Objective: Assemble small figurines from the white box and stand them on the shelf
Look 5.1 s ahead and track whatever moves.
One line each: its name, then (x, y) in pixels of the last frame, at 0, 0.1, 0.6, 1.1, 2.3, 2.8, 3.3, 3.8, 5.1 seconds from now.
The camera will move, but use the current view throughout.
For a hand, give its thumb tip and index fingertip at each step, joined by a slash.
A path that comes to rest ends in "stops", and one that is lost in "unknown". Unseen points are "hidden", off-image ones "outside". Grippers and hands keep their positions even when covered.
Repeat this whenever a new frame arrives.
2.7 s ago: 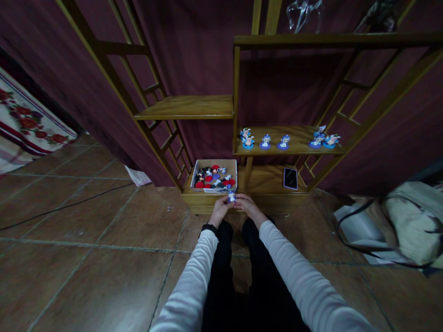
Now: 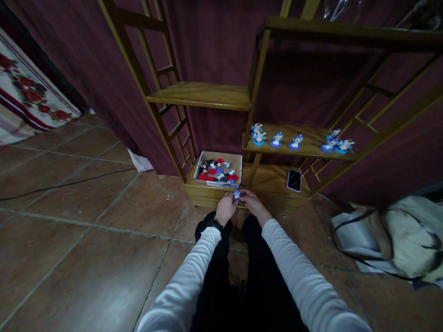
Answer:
purple and white duck figurine: (237, 196) (236, 195) (235, 192) (239, 193) (248, 190) (246, 190) (247, 191) stops
left hand: (237, 201)/(236, 195) (237, 200)/(236, 195) (238, 195)/(237, 195) (240, 197)/(236, 194) (248, 193)/(244, 191) (248, 193)/(248, 190) (250, 194)/(250, 192) (249, 195)/(249, 192) (248, 197)/(247, 191)
right hand: (239, 199)/(240, 192) (239, 198)/(240, 192) (239, 195)/(240, 192) (241, 196)/(242, 194) (247, 191)/(246, 187) (248, 193)/(246, 190) stops

